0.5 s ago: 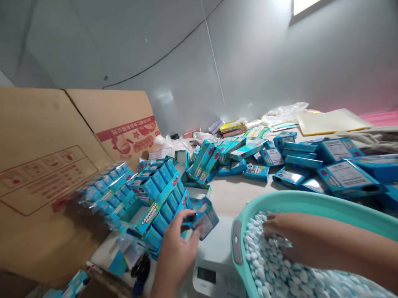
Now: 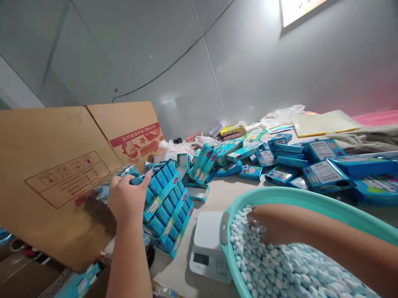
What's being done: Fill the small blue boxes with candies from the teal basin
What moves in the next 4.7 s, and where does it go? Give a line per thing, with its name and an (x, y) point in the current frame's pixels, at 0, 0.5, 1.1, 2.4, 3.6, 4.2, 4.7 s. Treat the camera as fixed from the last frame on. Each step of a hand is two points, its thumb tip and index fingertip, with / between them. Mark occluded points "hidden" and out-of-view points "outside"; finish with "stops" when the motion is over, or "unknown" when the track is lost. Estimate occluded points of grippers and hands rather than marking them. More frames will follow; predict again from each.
small blue candy box: (138, 180) (148, 190) (147, 191) hidden hidden hidden hidden
left hand: (148, 173)/(135, 179) (153, 188)/(141, 185) (229, 172)/(227, 172) (258, 196)/(248, 189) (260, 202)/(250, 192) (261, 203)/(255, 192) (260, 203)/(251, 189)

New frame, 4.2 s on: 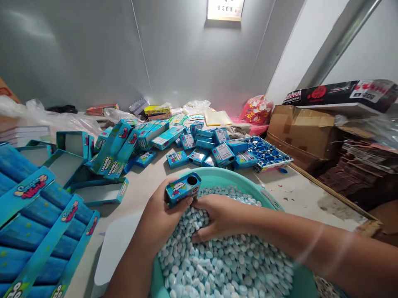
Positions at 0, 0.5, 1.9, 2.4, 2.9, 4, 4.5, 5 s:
right hand: (194, 244)/(188, 213) (198, 240)/(194, 236) unknown

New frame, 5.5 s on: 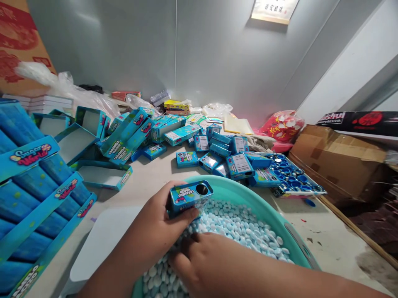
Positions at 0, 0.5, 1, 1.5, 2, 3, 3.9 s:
small blue candy box: (190, 198) (189, 199) (189, 200) (190, 200) (195, 207) (198, 208) (194, 208)
handful of blue and white candies: hidden hidden hidden (234, 216) (222, 174) (226, 182) (221, 196)
left hand: (199, 204)/(192, 189) (200, 206)/(193, 187) (202, 209)/(194, 190) (197, 210)/(193, 189) (198, 219)/(197, 197) (202, 217)/(199, 200) (202, 216)/(199, 197)
right hand: (178, 282)/(179, 267) outside/(205, 244) (214, 276)/(202, 240) (218, 203)/(221, 210) (219, 152)/(216, 161) (227, 163)/(222, 170) (225, 167)/(221, 174)

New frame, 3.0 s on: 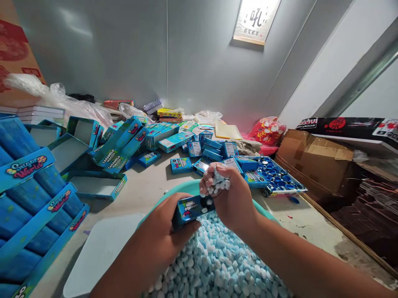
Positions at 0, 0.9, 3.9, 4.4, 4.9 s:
handful of blue and white candies: (217, 184) (213, 196) hidden hidden hidden
left hand: (197, 219)/(195, 203) (198, 217)/(194, 201) (189, 218)/(205, 192) (191, 216)/(207, 199) (188, 208)/(199, 193)
right hand: (216, 167)/(213, 173) (215, 171)/(212, 177) (194, 227)/(192, 215) outside/(203, 240) (194, 268)/(198, 236)

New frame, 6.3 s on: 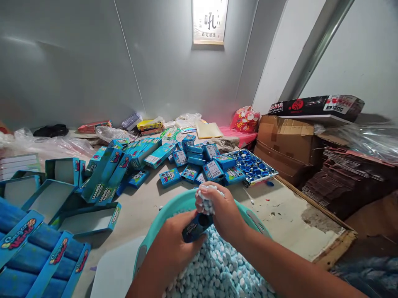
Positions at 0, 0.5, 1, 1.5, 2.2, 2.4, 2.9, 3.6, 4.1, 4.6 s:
small blue candy box: (197, 227) (197, 232) (196, 238) (201, 237) (198, 236) (198, 235) (198, 236) (199, 233) stops
handful of blue and white candies: (206, 200) (203, 204) (200, 217) (204, 214) (200, 214) (202, 215) (199, 218) (206, 211) hidden hidden
left hand: (202, 234)/(208, 223) (206, 238)/(203, 227) (198, 243)/(199, 210) (190, 232)/(198, 219) (195, 227)/(199, 232) (194, 228)/(198, 235) (194, 227)/(198, 224) (197, 229)/(202, 218) (199, 230)/(202, 218) (196, 231)/(203, 223)
right hand: (201, 187)/(202, 194) (199, 192)/(200, 198) (198, 196)/(200, 205) (203, 192)/(205, 207) (202, 198)/(201, 209) (203, 198)/(200, 209) (204, 199)/(200, 210) (207, 188)/(203, 207) (202, 192)/(202, 210) (203, 193)/(204, 209)

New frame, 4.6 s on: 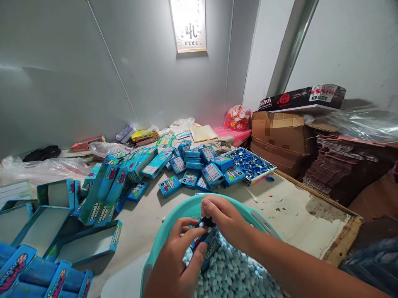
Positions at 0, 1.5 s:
right hand: (203, 200)/(207, 218) (199, 209)/(202, 222)

